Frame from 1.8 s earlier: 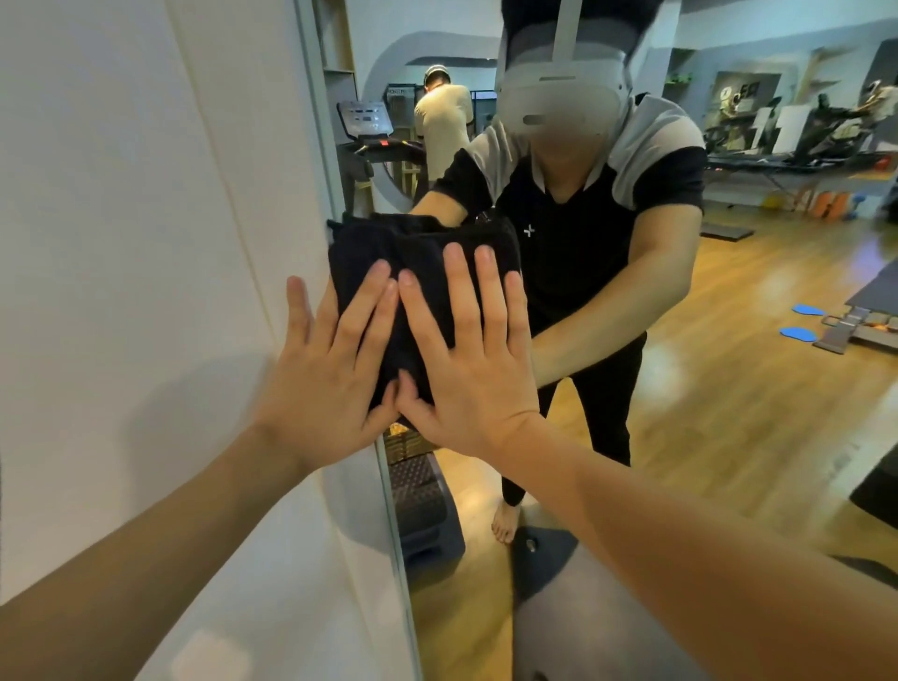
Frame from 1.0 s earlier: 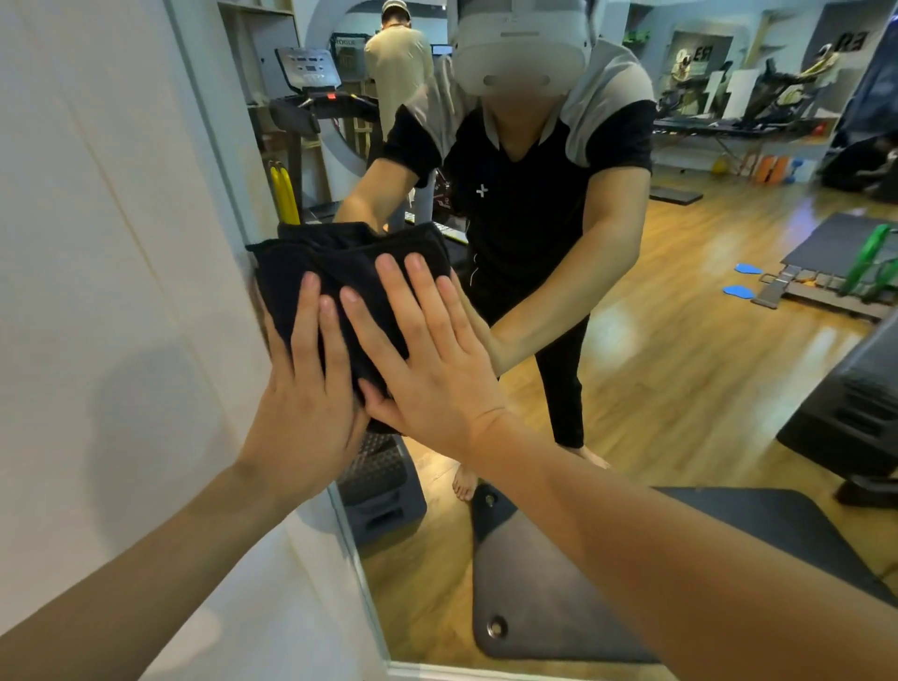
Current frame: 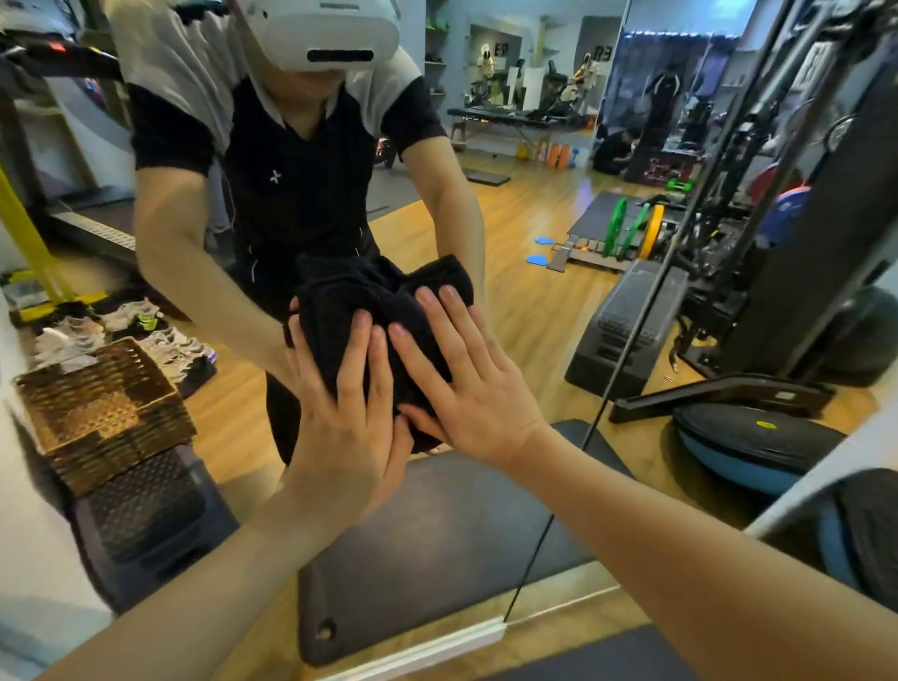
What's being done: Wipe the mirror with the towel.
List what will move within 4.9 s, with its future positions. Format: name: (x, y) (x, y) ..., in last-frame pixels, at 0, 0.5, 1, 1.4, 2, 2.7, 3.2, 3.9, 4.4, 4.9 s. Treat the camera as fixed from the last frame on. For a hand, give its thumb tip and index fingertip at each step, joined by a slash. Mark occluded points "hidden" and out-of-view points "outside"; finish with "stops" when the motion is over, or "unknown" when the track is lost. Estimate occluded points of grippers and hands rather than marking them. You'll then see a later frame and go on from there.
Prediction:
dark folded towel: (386, 351) (569, 334) (626, 275) (683, 25) (597, 191) (596, 210) (610, 223) (564, 344) (541, 367) (524, 395)
left hand: (399, 401)/(355, 326) (590, 378)/(561, 312) (623, 310)/(627, 237) (658, 58)/outside (587, 239)/(599, 136) (582, 250)/(594, 154) (594, 263)/(583, 175) (545, 378)/(542, 315) (523, 396)/(514, 339) (496, 423)/(485, 371)
right hand: (402, 388)/(404, 316) (584, 362)/(595, 303) (642, 297)/(657, 222) (688, 64)/outside (590, 205)/(631, 112) (596, 224)/(638, 128) (606, 244)/(639, 145) (552, 361)/(577, 293) (527, 382)/(551, 319) (502, 411)/(519, 353)

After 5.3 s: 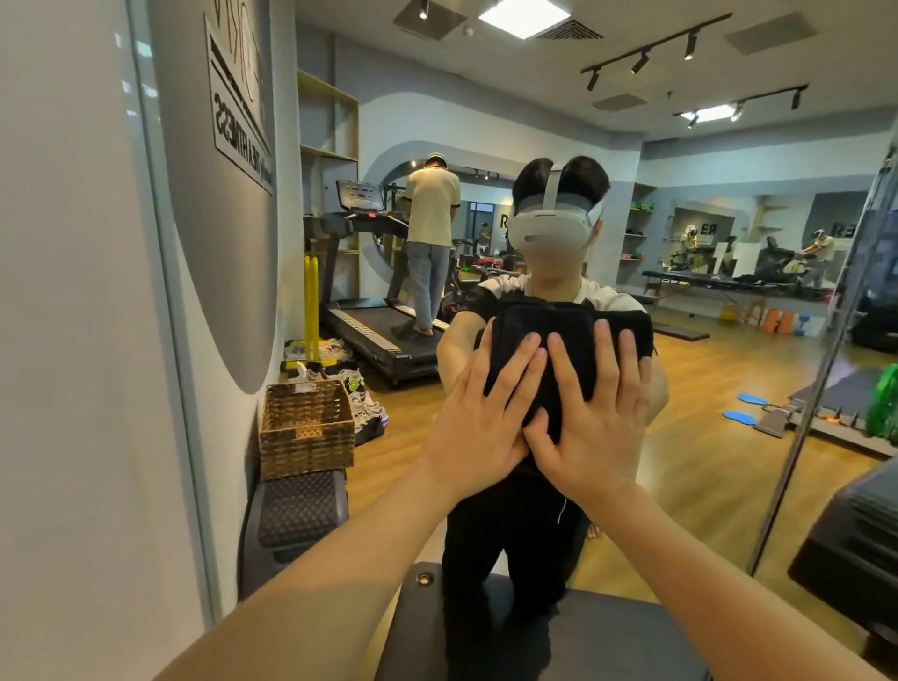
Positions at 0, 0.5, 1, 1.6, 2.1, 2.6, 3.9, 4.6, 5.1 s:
dark folded towel: (568, 379) (420, 352) (289, 343) (222, 349) (253, 386) (320, 415) (456, 395) (746, 445) (743, 493)
left hand: (532, 411)/(524, 344) (389, 390)/(384, 330) (256, 369)/(252, 315) (203, 376)/(188, 320) (255, 419)/(234, 362) (333, 450)/(311, 388) (452, 430)/(434, 371) (761, 477)/(759, 400) (738, 534)/(750, 469)
right hand: (538, 399)/(557, 333) (394, 380)/(410, 318) (261, 367)/(268, 303) (204, 376)/(206, 311) (252, 416)/(245, 359) (332, 438)/(329, 389) (456, 422)/(459, 364) (761, 441)/(783, 391) (754, 518)/(767, 459)

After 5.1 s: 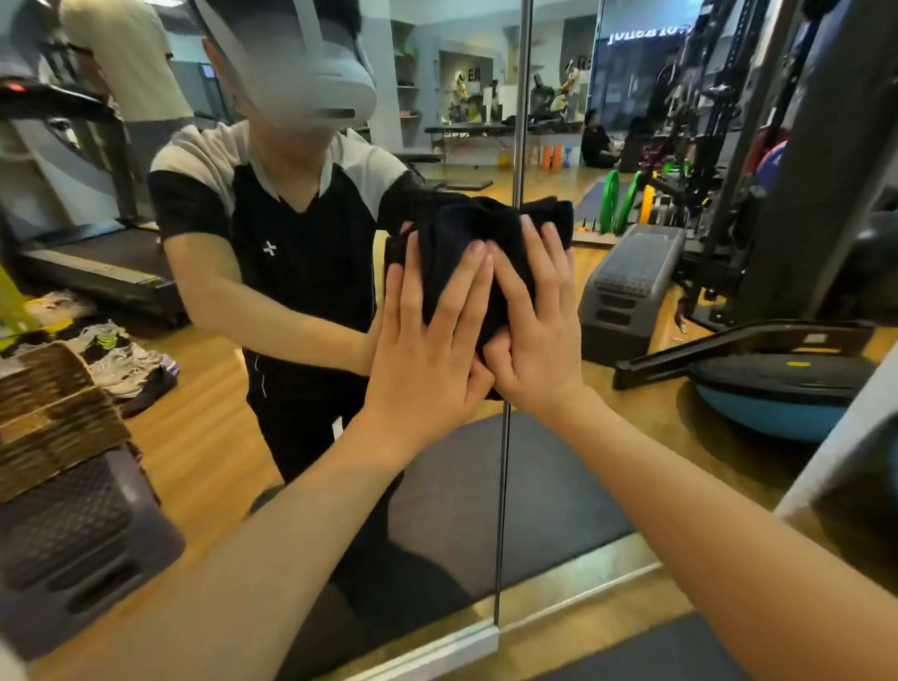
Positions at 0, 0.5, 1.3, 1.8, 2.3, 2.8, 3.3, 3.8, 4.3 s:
dark folded towel: (480, 285) (463, 403) (165, 475) outside outside outside (137, 601) (392, 512) (462, 503)
left hand: (484, 331)/(477, 253) (451, 466)/(447, 390) (138, 550)/(91, 479) outside outside outside (190, 625)/(117, 598) (421, 545)/(381, 511) (469, 537)/(443, 508)
right hand: (495, 307)/(495, 239) (434, 443)/(463, 371) (118, 544)/(114, 457) outside outside outside (172, 624)/(140, 594) (407, 541)/(403, 502) (457, 545)/(471, 493)

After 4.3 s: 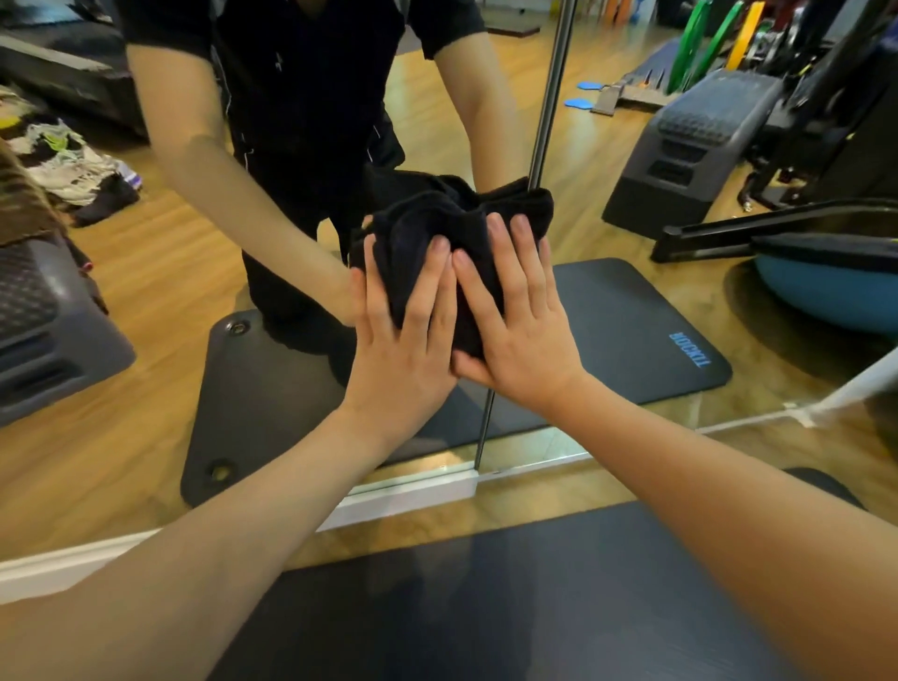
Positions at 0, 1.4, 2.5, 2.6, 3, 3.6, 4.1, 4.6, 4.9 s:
dark folded towel: (452, 264) (11, 407) outside outside (43, 480) (344, 417) (450, 413) (444, 451) (395, 465)
left hand: (457, 320)/(420, 252) outside outside outside (89, 528)/(26, 474) (332, 451)/(328, 408) (424, 447)/(431, 411) (408, 477)/(426, 449) (354, 487)/(375, 460)
right hand: (437, 334)/(469, 250) outside outside outside (83, 499)/(24, 477) (382, 444)/(365, 405) (462, 441)/(466, 402) (450, 467)/(450, 437) (405, 478)/(402, 447)

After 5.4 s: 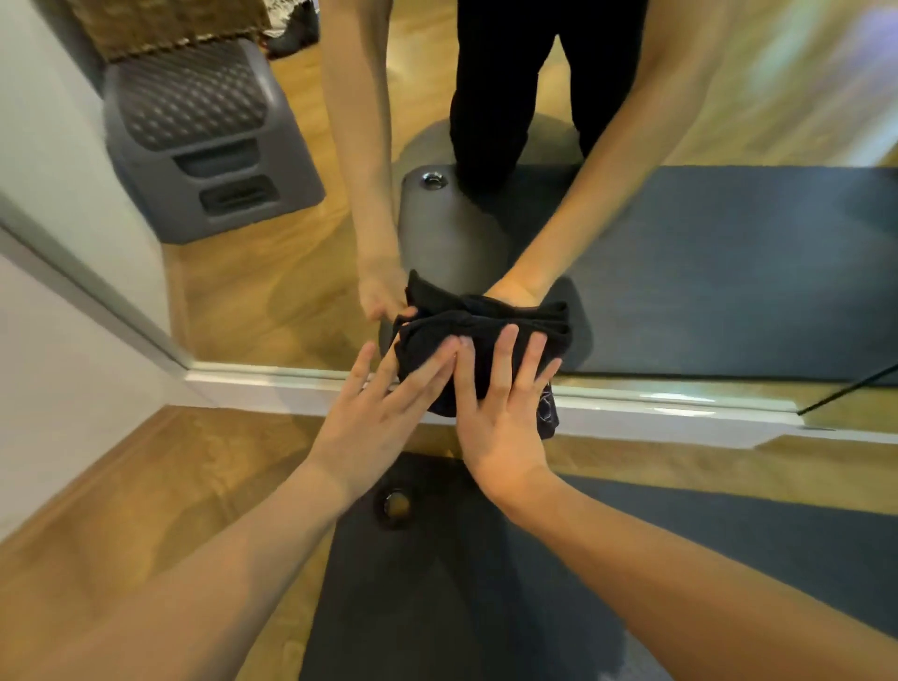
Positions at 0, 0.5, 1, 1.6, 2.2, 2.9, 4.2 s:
dark folded towel: (480, 359) (221, 351) (254, 393) (310, 330) hidden hidden hidden
left hand: (393, 393)/(436, 346) (196, 413)/(171, 338) (204, 427)/(207, 393) (227, 347)/(245, 325) unknown
right hand: (493, 385)/(493, 329) (220, 363)/(203, 320) (256, 435)/(239, 398) (337, 367)/(275, 282) unknown

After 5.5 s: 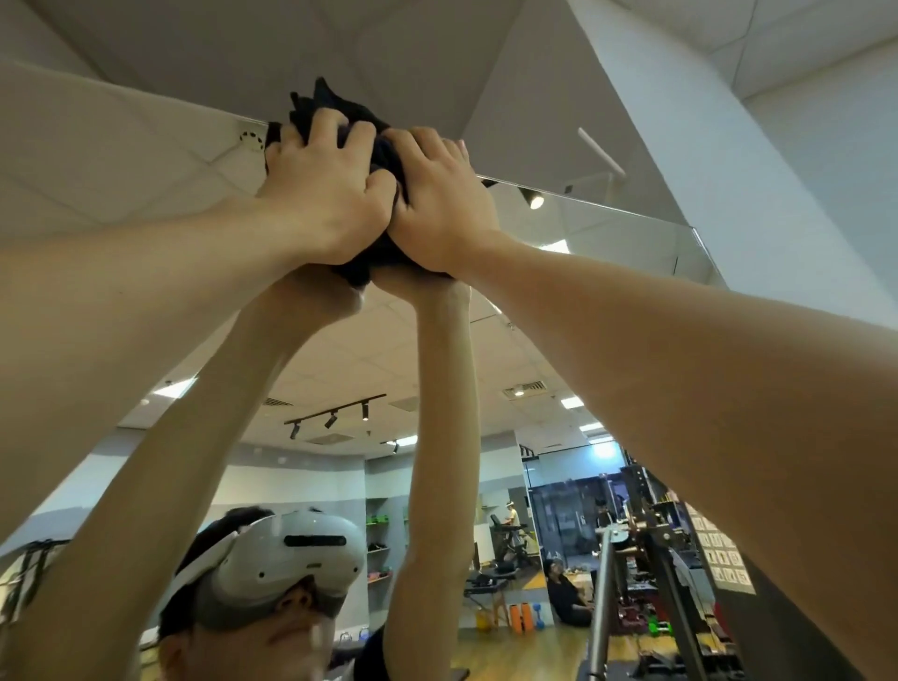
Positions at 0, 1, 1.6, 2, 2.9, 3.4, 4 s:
dark folded towel: (365, 180) (603, 228) (665, 246) (695, 280) (649, 296) (531, 276) (331, 242)
left hand: (379, 170)/(359, 140) (633, 228)/(602, 195) (696, 241)/(671, 211) (729, 291)/(693, 245) (649, 314)/(634, 245) (511, 292)/(506, 215) (280, 263)/(281, 170)
right hand: (387, 180)/(385, 149) (628, 229)/(613, 202) (691, 241)/(678, 213) (716, 284)/(700, 249) (658, 298)/(647, 255) (532, 273)/(528, 226) (310, 244)/(329, 186)

